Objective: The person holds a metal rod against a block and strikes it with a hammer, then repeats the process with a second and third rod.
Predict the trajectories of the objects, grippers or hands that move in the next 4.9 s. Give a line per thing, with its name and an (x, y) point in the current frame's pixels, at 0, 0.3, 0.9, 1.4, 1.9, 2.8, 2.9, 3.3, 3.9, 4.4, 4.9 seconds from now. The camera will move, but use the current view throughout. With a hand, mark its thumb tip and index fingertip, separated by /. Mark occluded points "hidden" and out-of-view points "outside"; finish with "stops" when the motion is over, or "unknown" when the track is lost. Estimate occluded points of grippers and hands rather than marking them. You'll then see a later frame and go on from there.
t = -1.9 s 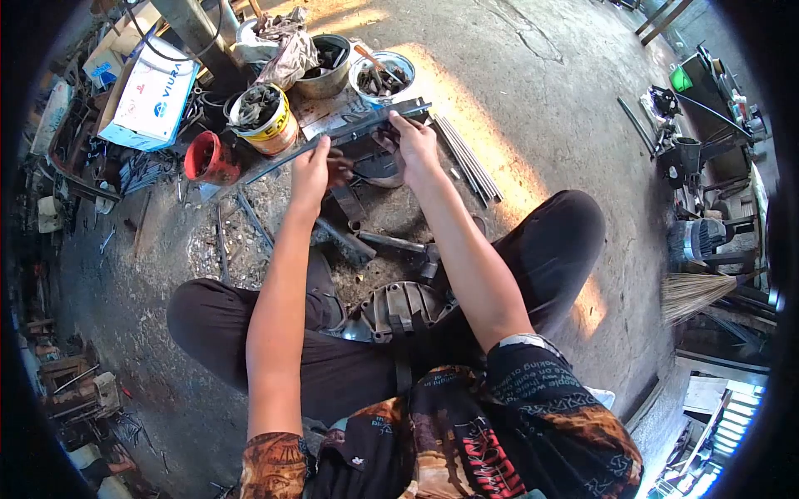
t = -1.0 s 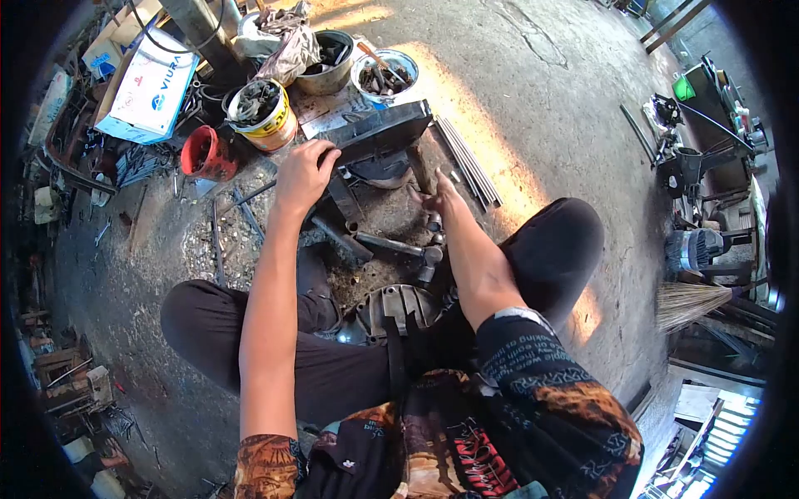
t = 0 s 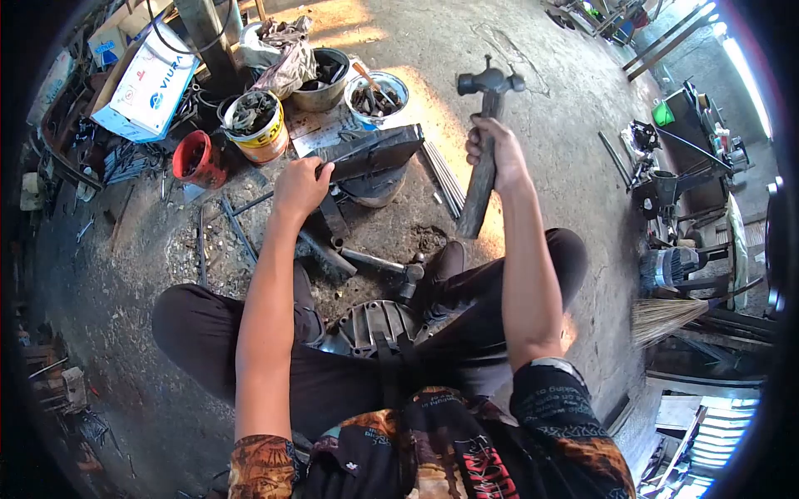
ball-peen hammer with wooden handle: (486, 147) (458, 163) (436, 168) (434, 171) (439, 167) (445, 167) (447, 163) (456, 147) (443, 170) (453, 144) (440, 173)
right hand: (474, 122)/(472, 123) (437, 148)/(449, 151) (417, 145)/(436, 159) (419, 145)/(436, 151) (421, 145)/(437, 159) (429, 145)/(438, 164) (429, 143)/(444, 158) (437, 127)/(449, 138) (429, 145)/(438, 164) (432, 126)/(449, 134) (427, 147)/(433, 166)

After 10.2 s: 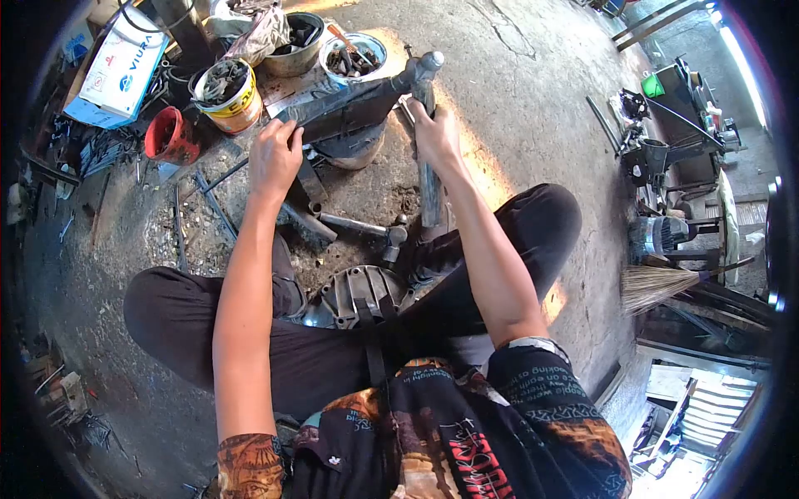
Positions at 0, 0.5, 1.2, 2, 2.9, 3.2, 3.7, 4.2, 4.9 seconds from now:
ball-peen hammer with wooden handle: (426, 128) (410, 121) (423, 120) (420, 125) (424, 93) (421, 129) (409, 122) (415, 125) (414, 115)
right hand: (409, 102)/(420, 123) (391, 102)/(413, 117) (406, 98)/(421, 120) (398, 106)/(417, 119) (406, 81)/(420, 92) (408, 95)/(411, 120) (388, 103)/(410, 111) (395, 96)/(416, 106) (396, 95)/(410, 111)

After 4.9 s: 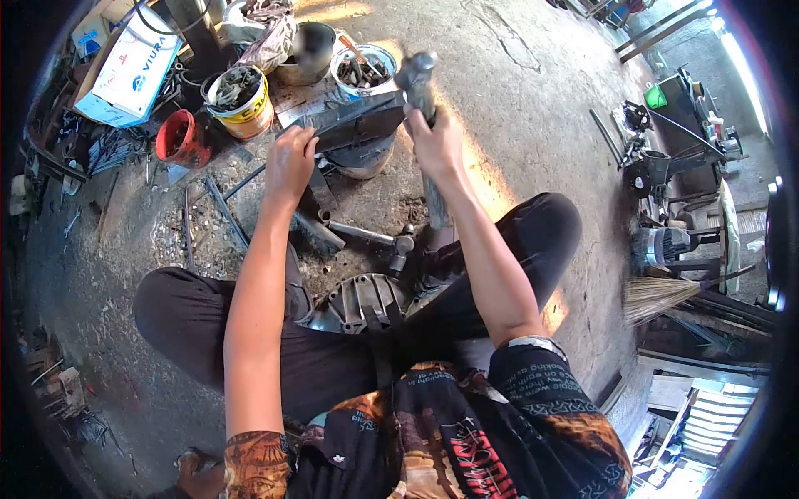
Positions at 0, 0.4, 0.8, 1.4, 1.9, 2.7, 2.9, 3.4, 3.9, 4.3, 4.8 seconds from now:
ball-peen hammer with wooden handle: (427, 128) (429, 139) (413, 200) (393, 175) (395, 181) stops
thin metal rod: (308, 137) (309, 137) (308, 142) (308, 142) (329, 120) (414, 142) (416, 142) (417, 138) (413, 137) (333, 109) (292, 115)
left hand: (314, 138)/(311, 129) (312, 138)/(310, 132) (313, 139)/(311, 136) (313, 141)/(309, 139) (326, 126)/(323, 122) (397, 147)/(398, 152) (401, 146)/(400, 155) (405, 146)/(402, 163) (401, 138)/(402, 162) (346, 108)/(340, 101) (307, 105)/(296, 85)
right hand: (409, 108)/(422, 124) (415, 116)/(419, 137) (415, 170)/(406, 172) (399, 173)/(390, 175) (457, 92)/(436, 87) (530, 86)/(491, 30) (525, 88)/(486, 31) (532, 85)/(488, 29) (533, 84)/(484, 28) (528, 60)/(536, 43) (320, 133)/(323, 114)

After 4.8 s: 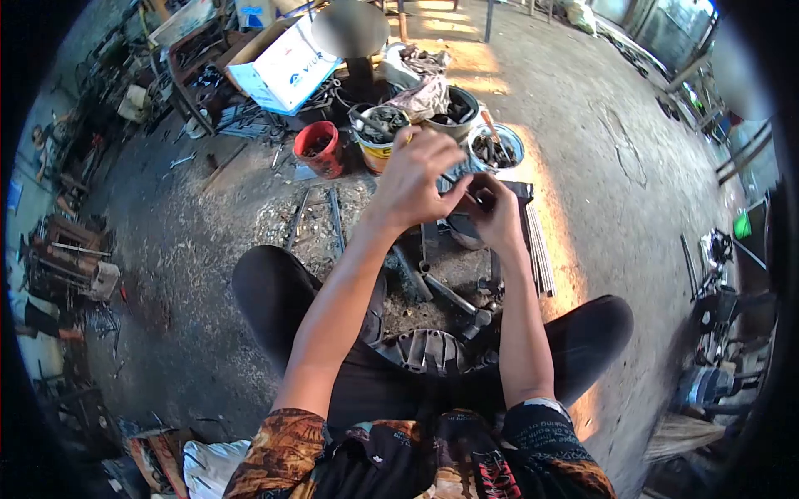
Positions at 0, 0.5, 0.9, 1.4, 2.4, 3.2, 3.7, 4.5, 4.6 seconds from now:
thin metal rod: (447, 178) (385, 191) (376, 202) (377, 204) (364, 208) (341, 227) stops
left hand: (466, 177)/(462, 159) (240, 132)/(292, 75) (243, 124)/(297, 64) (245, 118)/(305, 62) (258, 142)/(288, 126) (304, 226)/(314, 231) (306, 234)/(320, 242) (324, 191)/(325, 196) (331, 187)/(326, 185)
right hand: (461, 200)/(467, 185) (406, 215)/(411, 204) (397, 218)/(395, 212) (393, 224)/(397, 220) (375, 217)/(368, 215) (344, 229)/(354, 228) (344, 232)/(348, 227) (355, 205)/(359, 192) (361, 199)/(364, 183)

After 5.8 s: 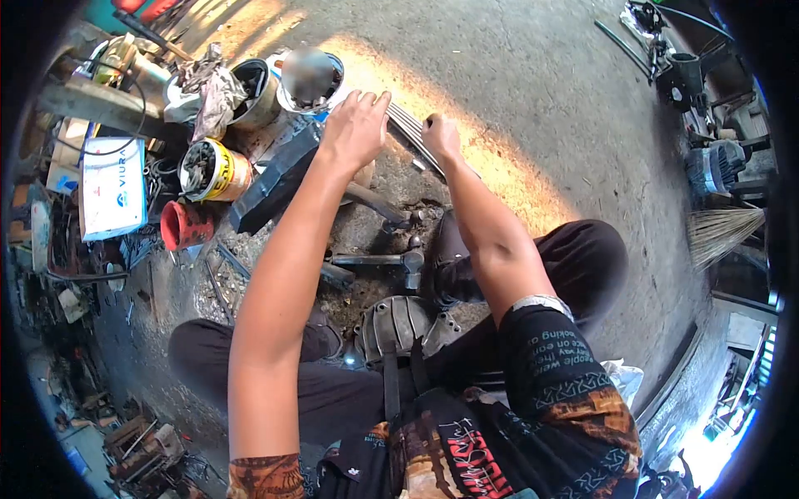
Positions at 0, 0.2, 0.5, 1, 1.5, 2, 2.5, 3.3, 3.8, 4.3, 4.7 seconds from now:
thin metal rod: hidden hidden hidden (427, 147) (416, 88) (248, 75) (180, 179) (188, 168) (178, 170) (177, 192) (172, 200)
left hand: (384, 118)/(386, 94) (390, 130)/(392, 110) (393, 143)/(396, 124) (383, 161)/(385, 143) (353, 131)/(354, 112) (98, 159)/(124, 126) (97, 220)/(105, 201) (131, 234)/(140, 211) (117, 234)/(131, 220) (107, 230)/(113, 213) (103, 223)/(108, 205)
right hand: (425, 124)/(426, 122) (429, 153)/(427, 150) (428, 165)/(430, 158) (435, 167)/(437, 164) (419, 92)/(424, 93) (273, 85)/(283, 75) (226, 144)/(237, 126) (328, 43)/(239, 45) (324, 31)/(259, 38) (290, 159)/(295, 150) (269, 191)/(264, 174)

